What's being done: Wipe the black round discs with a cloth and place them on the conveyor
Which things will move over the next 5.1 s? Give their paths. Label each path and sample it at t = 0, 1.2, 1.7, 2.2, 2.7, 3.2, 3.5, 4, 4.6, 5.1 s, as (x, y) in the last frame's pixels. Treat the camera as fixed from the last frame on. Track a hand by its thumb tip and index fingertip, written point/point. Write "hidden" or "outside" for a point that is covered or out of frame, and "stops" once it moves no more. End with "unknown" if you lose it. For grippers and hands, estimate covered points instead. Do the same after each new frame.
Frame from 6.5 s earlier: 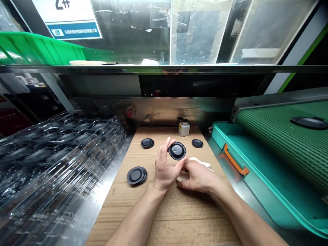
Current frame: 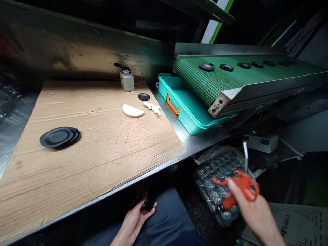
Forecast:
white half-round wiping pad: (133, 111) (133, 111) (133, 111) (133, 111) (133, 111) (133, 111) (133, 111) (133, 111) (127, 111) (124, 112)
stack of black discs: (60, 137) (60, 137) (60, 137) (60, 137) (60, 137) (60, 137) (60, 137) (60, 137) (60, 137) (55, 142)

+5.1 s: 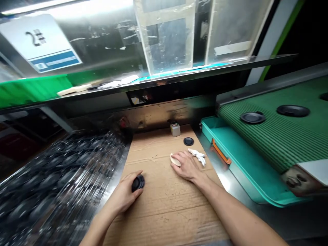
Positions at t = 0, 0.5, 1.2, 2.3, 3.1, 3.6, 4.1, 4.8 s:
white half-round wiping pad: (175, 160) (175, 159) (177, 157) hidden (182, 150) (174, 156) (169, 158) (173, 149)
black round disc: (253, 118) (253, 118) (253, 118) (263, 111) (167, 153) (167, 159) (167, 159) (169, 157)
left hand: (141, 189)/(143, 172) (187, 141)/(188, 135) (172, 151)/(169, 153) (266, 112)/(260, 108) (172, 155)/(169, 153) (163, 152)/(172, 152) stops

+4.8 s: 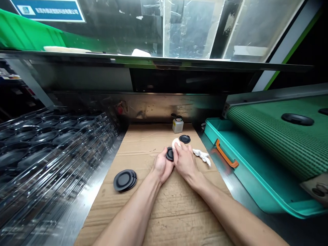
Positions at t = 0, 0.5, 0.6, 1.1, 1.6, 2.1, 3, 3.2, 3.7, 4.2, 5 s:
white half-round wiping pad: (176, 145) (175, 144) (178, 148) (175, 159) (177, 160) (171, 158) (175, 155) (181, 144) (180, 145) (186, 147) (186, 146)
black round disc: (171, 154) (169, 154) (170, 154) (172, 153) (170, 155) (169, 155) (170, 157) (174, 157) (174, 155) (167, 154) (185, 159)
left hand: (167, 148)/(174, 146) (167, 148)/(174, 146) (167, 147)/(174, 145) (171, 148)/(176, 145) (169, 149)/(176, 147) (169, 149)/(177, 147) (168, 147)/(177, 147) (172, 149)/(180, 148) (170, 149)/(178, 147) (165, 148)/(171, 146) (194, 169)/(177, 139)
right hand: (173, 158)/(170, 149) (175, 154)/(174, 144) (177, 153)/(178, 140) (177, 155)/(174, 156) (179, 154)/(175, 154) (177, 151)/(177, 148) (179, 151)/(180, 144) (179, 150)/(181, 142) (178, 151)/(178, 144) (189, 146)/(189, 143) (188, 149)/(187, 145)

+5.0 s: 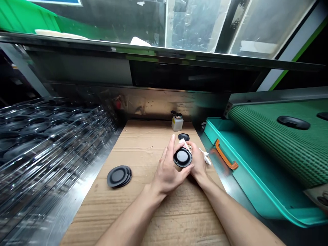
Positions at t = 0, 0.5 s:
white half-round wiping pad: (184, 144) (175, 149)
black round disc: (182, 157) (173, 158)
left hand: (191, 167)/(176, 136) (168, 146)/(176, 146)
right hand: (186, 147)/(186, 143) (177, 149)/(179, 142)

